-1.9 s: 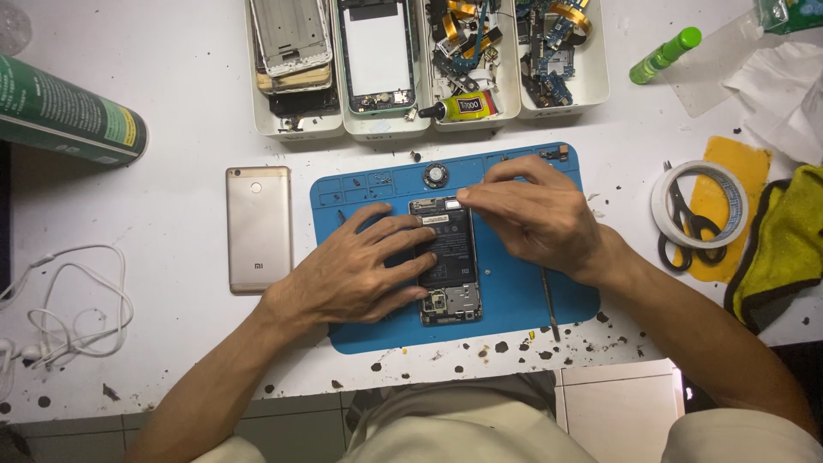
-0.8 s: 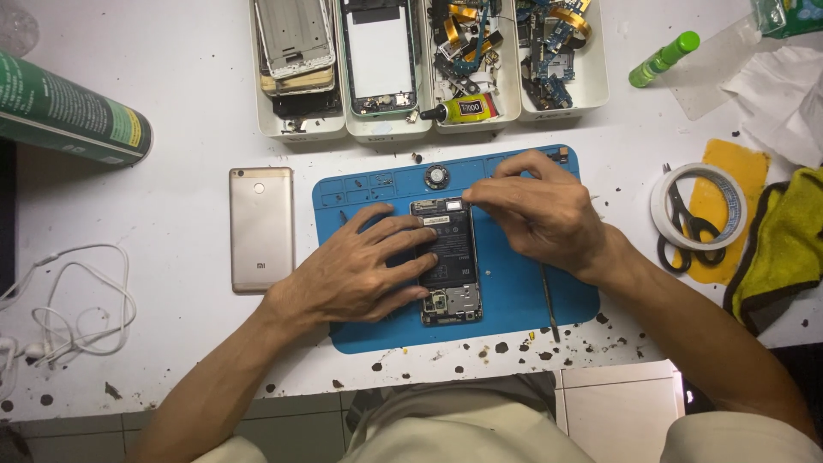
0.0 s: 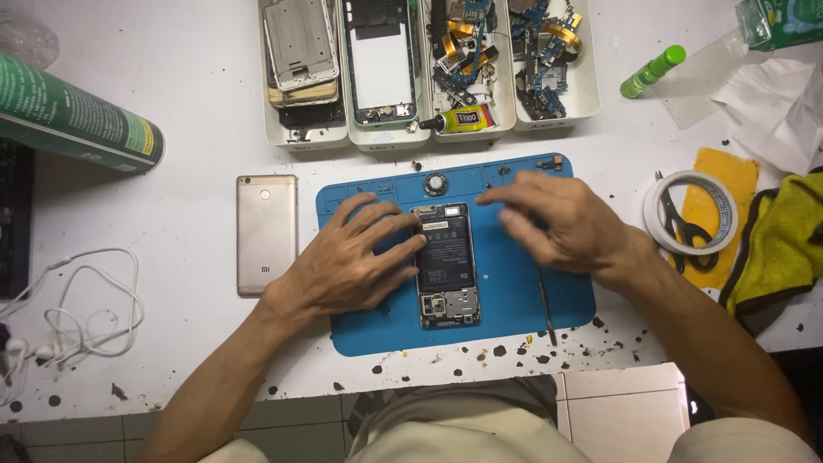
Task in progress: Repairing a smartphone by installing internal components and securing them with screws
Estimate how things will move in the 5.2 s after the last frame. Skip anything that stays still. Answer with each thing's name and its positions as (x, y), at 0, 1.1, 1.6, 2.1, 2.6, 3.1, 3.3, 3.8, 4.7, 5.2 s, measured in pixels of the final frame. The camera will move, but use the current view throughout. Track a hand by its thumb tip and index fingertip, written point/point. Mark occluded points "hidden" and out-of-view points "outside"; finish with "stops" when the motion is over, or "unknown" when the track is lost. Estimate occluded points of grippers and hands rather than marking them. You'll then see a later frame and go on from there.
small black precision screwdriver: (517, 208) (556, 171) (532, 177) (491, 190) (478, 197) (479, 196) (481, 199) (476, 197) (470, 198) (481, 190)
left hand: (418, 272)/(426, 241) (382, 223)/(384, 224) (391, 225)/(395, 216) (431, 235)/(433, 198) stops
right hand: (504, 202)/(486, 198) (541, 173)/(519, 157) (520, 178)/(511, 165) (482, 192)/(477, 183) (479, 200)/(469, 193) (482, 202)/(471, 195) (482, 206)/(470, 198) (477, 205)/(467, 199) (473, 202)/(467, 196) (478, 192)/(475, 186)

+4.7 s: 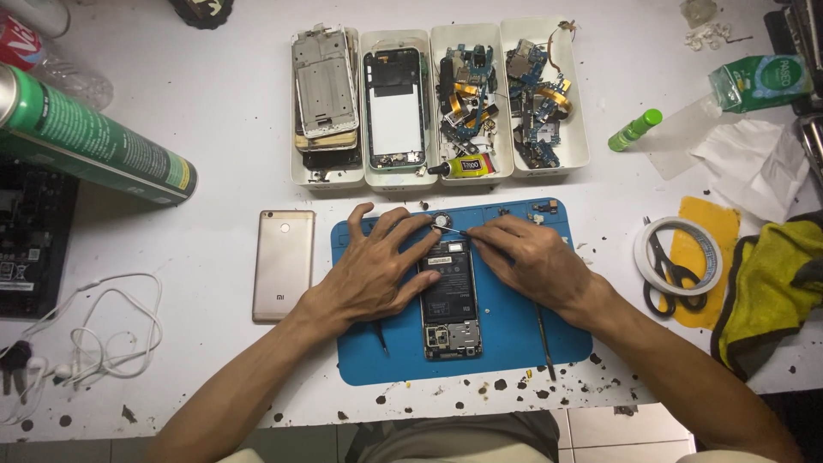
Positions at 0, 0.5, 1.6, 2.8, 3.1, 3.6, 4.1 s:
small black precision screwdriver: (473, 237) (483, 230) (515, 242) (527, 212) (530, 212) (524, 216) (518, 216)
left hand: (437, 274)/(440, 234) (435, 273)/(438, 235) (364, 199)/(369, 200) (360, 204)/(362, 202) (366, 210)/(369, 209) (374, 218)/(380, 211) (438, 305)/(439, 276)
right hand: (476, 240)/(470, 235) (480, 232)/(477, 226) (504, 247)/(487, 232) (517, 222)/(518, 190) (518, 221)/(520, 189) (512, 227)/(512, 197) (512, 227)/(509, 197)

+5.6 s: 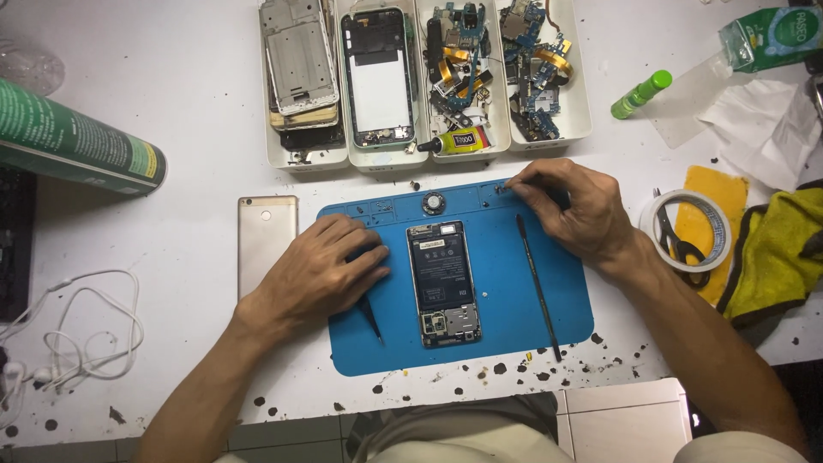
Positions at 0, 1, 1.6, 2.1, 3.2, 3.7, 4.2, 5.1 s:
small black precision screwdriver: (530, 186) (528, 180) (478, 212) (465, 214) (462, 214) (462, 215) (455, 214) (454, 211)
left hand: (388, 268)/(386, 255) (390, 269)/(387, 257) (406, 285)/(411, 263) (408, 291)/(418, 262) (408, 290)/(418, 263) (408, 290)/(418, 261) (419, 298)/(420, 264) (419, 300)/(421, 263)
right hand: (519, 186)/(520, 174) (516, 180)/(518, 173) (478, 211)/(477, 202) (468, 211)/(467, 204) (466, 209)/(465, 204) (465, 213)/(463, 207) (453, 215)/(448, 207) (457, 206)/(451, 195)

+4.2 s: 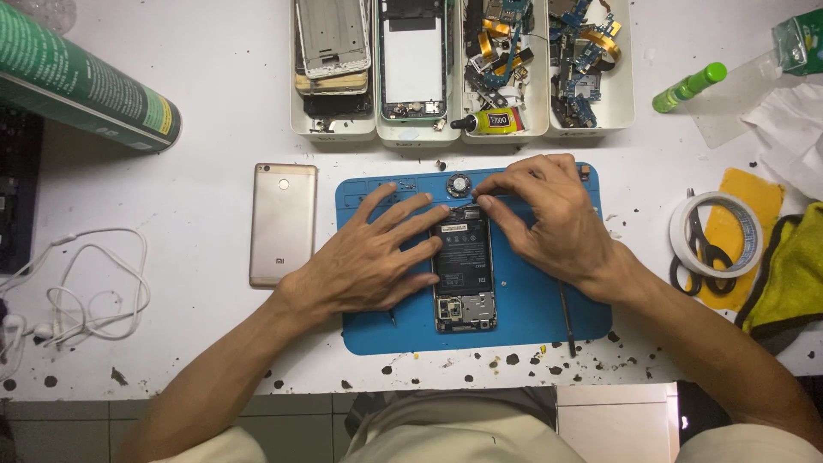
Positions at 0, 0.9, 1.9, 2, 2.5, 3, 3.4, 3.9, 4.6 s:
right hand: (484, 196)/(480, 188) (489, 188)/(483, 175) (489, 186)/(485, 173) (489, 185)/(486, 172) (480, 180)/(480, 170) (478, 178)/(479, 170) (478, 176)/(482, 167) (476, 176)/(483, 169) (482, 173)/(485, 164)

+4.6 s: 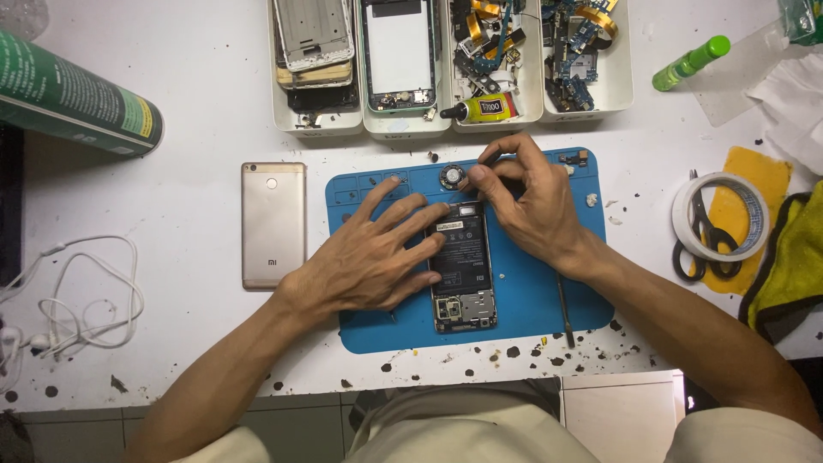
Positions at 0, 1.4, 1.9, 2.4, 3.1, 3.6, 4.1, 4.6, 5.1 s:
small black precision screwdriver: (481, 174) (464, 193) (459, 197) (455, 196) (442, 202) (450, 193) (448, 193) stops
left hand: (441, 277)/(446, 240) (426, 277)/(439, 240) stops
right hand: (474, 164)/(477, 155) (466, 187)/(464, 178) (463, 199)/(460, 189) (462, 197)/(451, 179) (450, 205)/(427, 190) (455, 193)/(441, 181) (447, 198)/(433, 183) (449, 202)/(436, 196) (450, 201)/(436, 192)

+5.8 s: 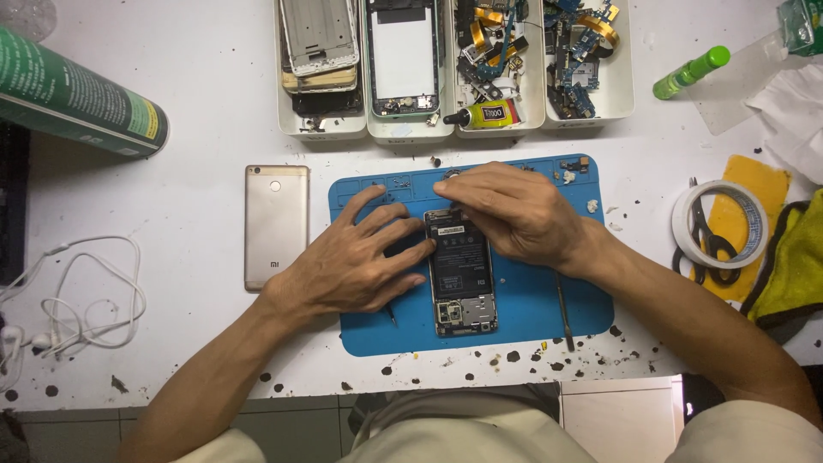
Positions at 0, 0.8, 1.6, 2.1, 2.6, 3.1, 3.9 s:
left hand: (426, 278)/(434, 245) (426, 280)/(433, 246) (425, 279)/(434, 245) (425, 278)/(434, 245) (427, 279)/(432, 248) (426, 277)/(433, 247) (417, 261)/(427, 244)

